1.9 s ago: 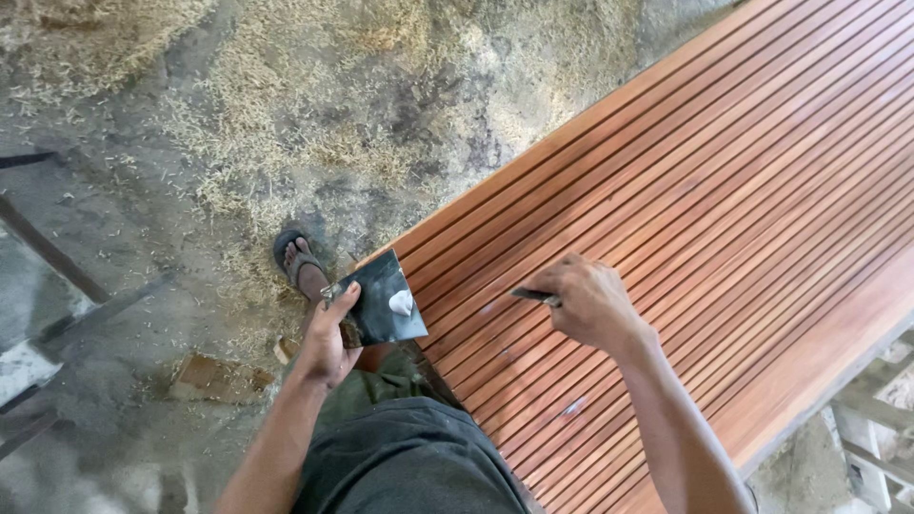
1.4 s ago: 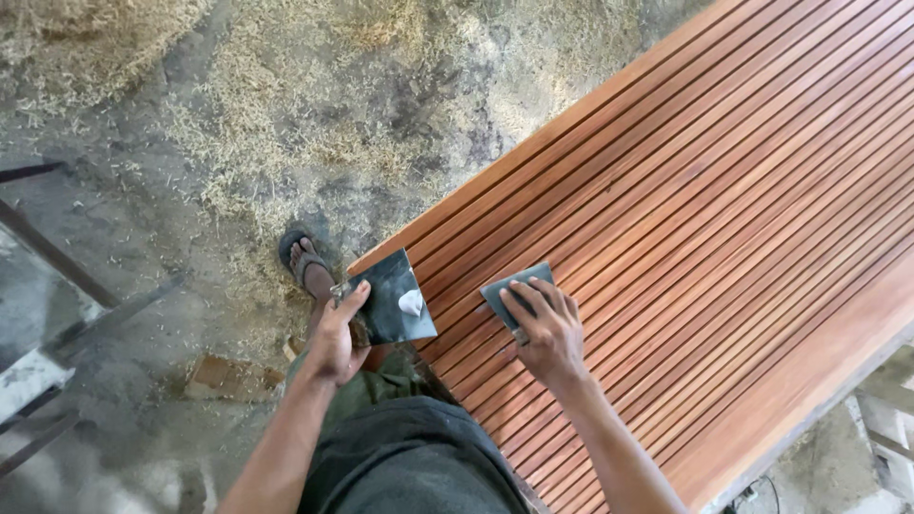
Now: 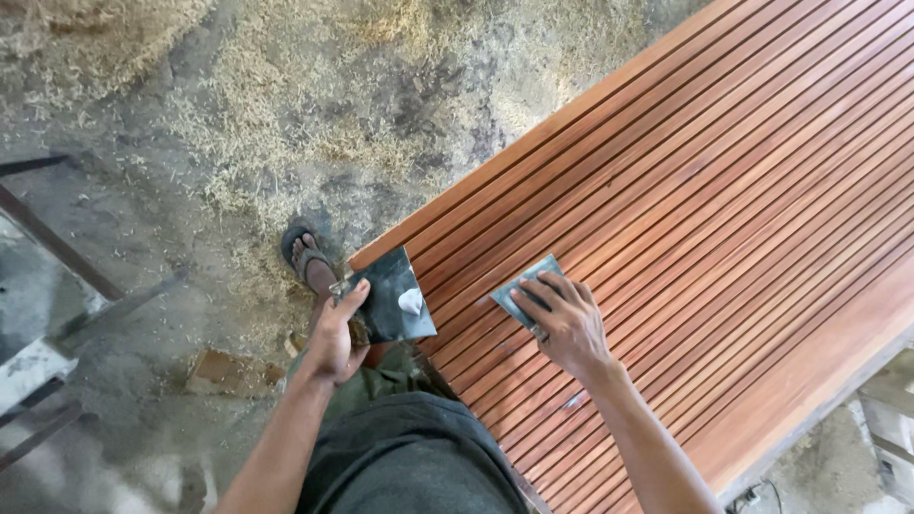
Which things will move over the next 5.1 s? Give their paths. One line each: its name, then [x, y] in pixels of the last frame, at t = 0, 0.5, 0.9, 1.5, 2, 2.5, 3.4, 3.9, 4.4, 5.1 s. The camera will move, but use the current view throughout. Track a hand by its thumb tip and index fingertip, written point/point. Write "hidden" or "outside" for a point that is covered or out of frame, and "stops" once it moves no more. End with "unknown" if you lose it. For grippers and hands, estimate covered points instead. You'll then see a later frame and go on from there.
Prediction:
wide dark metal scraper with putty blob: [388, 297] [398, 296] [381, 293] [356, 310] [347, 366] [352, 378] [371, 384] [367, 381] [371, 379] [475, 318]
small blue-gray metal scraper: [528, 293] [524, 299] [518, 286] [548, 295] [508, 271] [524, 292] [517, 280] [529, 284] [519, 290] [538, 427]
left hand: [361, 284]/[380, 284] [371, 281]/[387, 276] [352, 280]/[363, 276] [330, 291]/[350, 285] [314, 360]/[336, 344] [314, 378]/[333, 358] [338, 382]/[355, 362] [332, 381]/[350, 358] [336, 378]/[352, 357] [504, 320]/[513, 323]
right hand: [531, 323]/[514, 295] [521, 334]/[507, 298] [533, 300]/[518, 276] [572, 297]/[550, 289] [524, 276]/[528, 270] [539, 292]/[511, 281] [534, 295]/[524, 280] [562, 276]/[528, 278] [540, 283]/[539, 284] [519, 443]/[525, 425]

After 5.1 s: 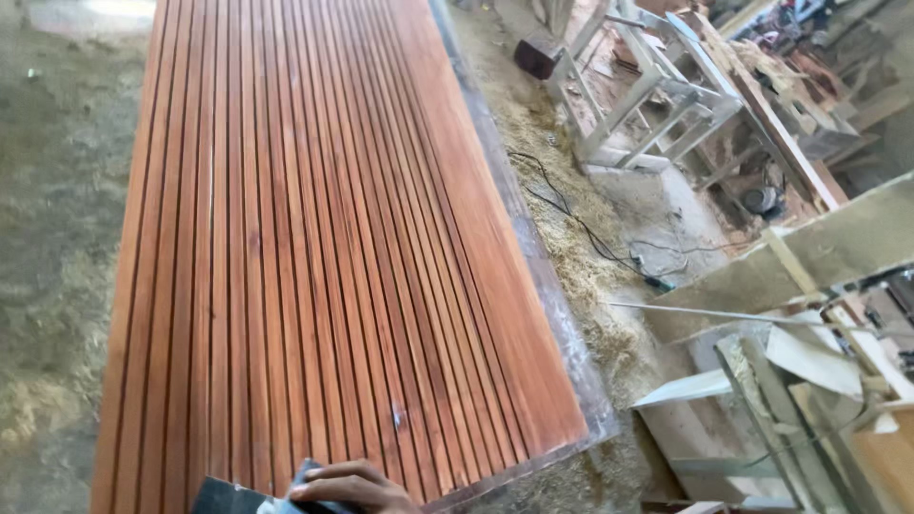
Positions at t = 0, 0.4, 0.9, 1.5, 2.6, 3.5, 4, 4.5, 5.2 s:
wide dark metal scraper with putty blob: [231, 501] outside [157, 478] [153, 450] [144, 452] outside [92, 505] [75, 499] [84, 441]
small blue-gray metal scraper: [311, 490] [285, 473] [220, 462] [219, 393] [255, 360] [189, 305] [193, 300] [180, 298] [163, 282]
left hand: [249, 462]/[269, 445] outside [162, 487]/[176, 483] [130, 452]/[153, 434] [102, 451]/[131, 435] outside outside/[110, 503] [54, 510]/[97, 501] [82, 468]/[92, 452]
right hand: outside/[302, 508] outside/[268, 489] [252, 485]/[189, 501] [260, 429]/[217, 401] [293, 375]/[249, 391] [226, 310]/[177, 322] [231, 299]/[188, 315] [219, 290]/[176, 307] [195, 286]/[158, 303]

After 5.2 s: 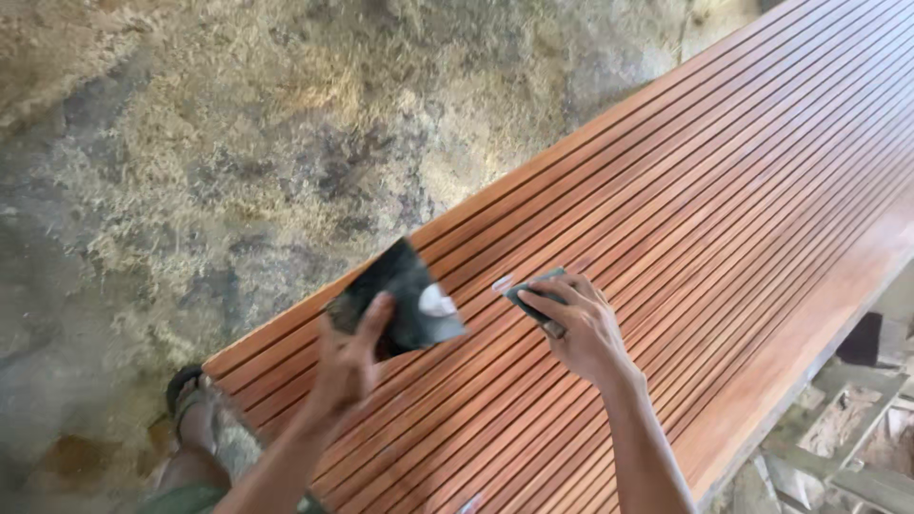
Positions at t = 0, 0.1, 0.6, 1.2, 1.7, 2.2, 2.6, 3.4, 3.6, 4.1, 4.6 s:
wide dark metal scraper with putty blob: [400, 301] [361, 312] [347, 325] [351, 327] [347, 325] [439, 365] [438, 351] [362, 305] [346, 298] [346, 258] [376, 177]
small blue-gray metal scraper: [537, 297] [526, 291] [517, 287] [554, 264] [504, 304] [502, 394] [542, 390] [520, 420] [505, 454] [373, 468] [260, 480]
left hand: [381, 313]/[392, 308] [345, 315]/[354, 321] [339, 327]/[345, 335] [344, 327]/[351, 337] [338, 327]/[344, 337] [426, 359]/[435, 355] [430, 330]/[439, 336] [353, 298]/[359, 302] [333, 285]/[347, 280] [351, 242]/[363, 249] [381, 162]/[392, 173]
right hand: [540, 322]/[518, 300] [546, 301]/[519, 286] [539, 291]/[508, 281] [569, 269]/[549, 259] [517, 316]/[504, 295] [516, 432]/[509, 399] [528, 420]/[522, 384] [516, 448]/[508, 419] [503, 469]/[497, 439] [388, 489]/[382, 459] [258, 512]/[294, 483]

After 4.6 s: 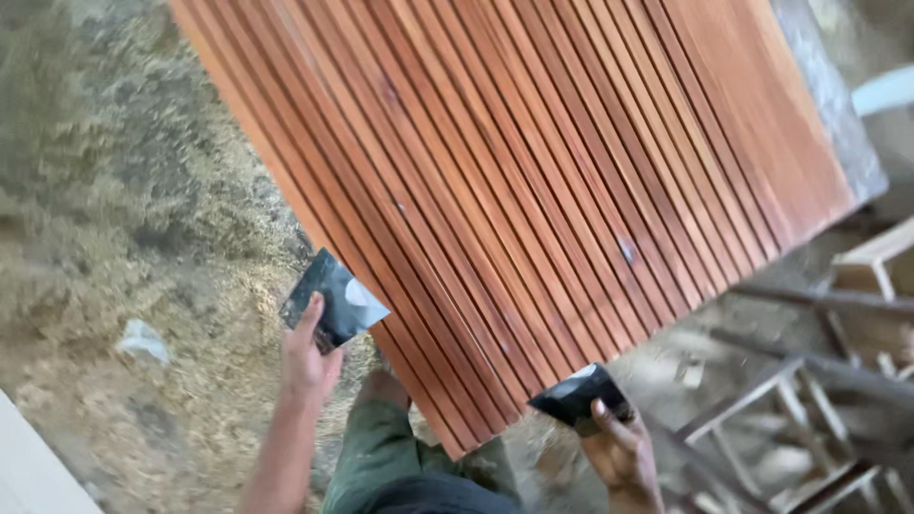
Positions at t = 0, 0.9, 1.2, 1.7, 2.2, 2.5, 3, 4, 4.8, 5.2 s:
wide dark metal scraper with putty blob: [333, 300] [357, 120] [409, 110] [430, 113] [436, 114] [436, 128] [431, 115] [446, 75] [444, 89] [443, 71]
small blue-gray metal scraper: [578, 398] [480, 374] [483, 353] [482, 347] [474, 331] [462, 315] [453, 288] [414, 238] [386, 199] [505, 390]
left hand: [317, 299]/[328, 282] [350, 102]/[363, 97] [401, 98]/[414, 92] [425, 97]/[435, 96] [429, 102]/[434, 98] [433, 115]/[444, 116] [419, 102]/[435, 104] [436, 61]/[442, 70] [433, 74]/[442, 79] [435, 58]/[438, 65]
right hand: [600, 403]/[587, 372] [466, 398]/[482, 359] [450, 372]/[480, 333] [450, 364]/[479, 324] [443, 348]/[471, 309] [431, 332]/[460, 295] [414, 302]/[447, 271] [379, 247]/[414, 215] [341, 213]/[386, 179] [506, 398]/[522, 397]

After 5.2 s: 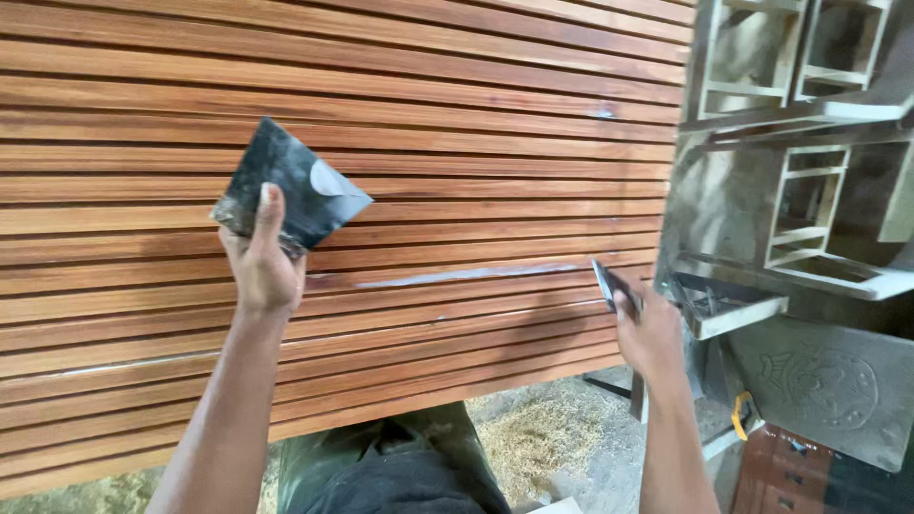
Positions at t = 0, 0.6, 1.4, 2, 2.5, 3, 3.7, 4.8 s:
wide dark metal scraper with putty blob: [291, 187] [291, 207] [292, 331] [320, 326] [105, 225] [117, 219] [146, 221] [31, 214]
small blue-gray metal scraper: [608, 287] [411, 283] [395, 393] [396, 381] [414, 299] [384, 302] [345, 310] [238, 321]
left hand: [275, 191]/[279, 187] [273, 199]/[285, 189] [276, 324]/[299, 319] [319, 310]/[334, 307] [80, 219]/[95, 183] [98, 210]/[125, 189] [125, 214]/[152, 203] [9, 216]/[46, 205]
right hand: [618, 293]/[622, 276] [410, 327]/[405, 264] [384, 427]/[368, 389] [400, 435]/[365, 394] [407, 334]/[395, 291] [385, 338]/[371, 297] [335, 351]/[319, 304] [236, 363]/[214, 314]

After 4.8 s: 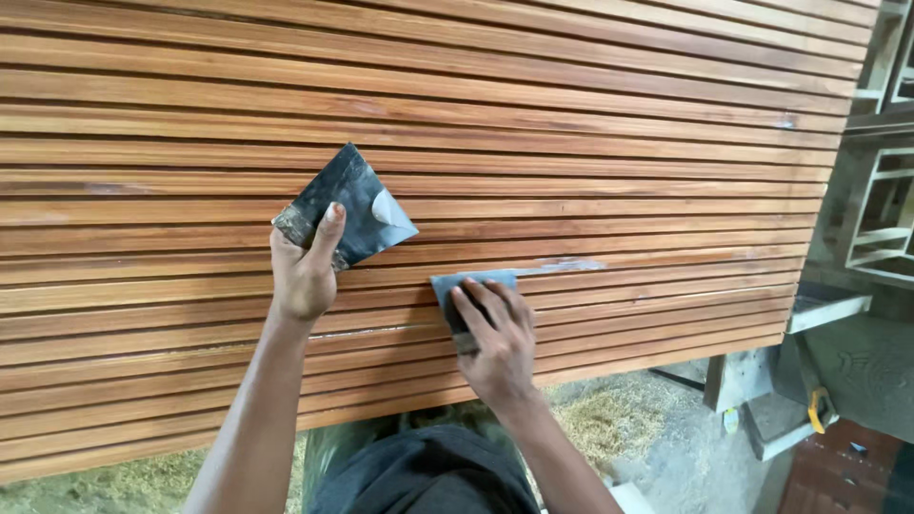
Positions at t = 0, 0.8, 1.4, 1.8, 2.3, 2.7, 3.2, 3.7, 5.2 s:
wide dark metal scraper with putty blob: [347, 208] [353, 253] [378, 296] [285, 281] [208, 244] [232, 243] [217, 229] [231, 231] [64, 220]
small blue-gray metal scraper: [473, 300] [486, 331] [632, 283] [437, 288] [489, 325] [453, 315] [439, 306] [418, 308] [300, 310]
left hand: [336, 210]/[354, 201] [354, 254]/[362, 237] [357, 293]/[368, 271] [265, 272]/[288, 255] [191, 237]/[214, 215] [213, 234]/[237, 213] [199, 225]/[225, 212] [211, 225]/[236, 207] [32, 208]/[42, 193]
right hand: [465, 335]/[461, 293] [477, 361]/[482, 326] [626, 288]/[620, 273] [441, 303]/[445, 284] [488, 346]/[482, 313] [449, 348]/[440, 306] [429, 353]/[425, 307] [411, 352]/[404, 303] [319, 329]/[317, 292]

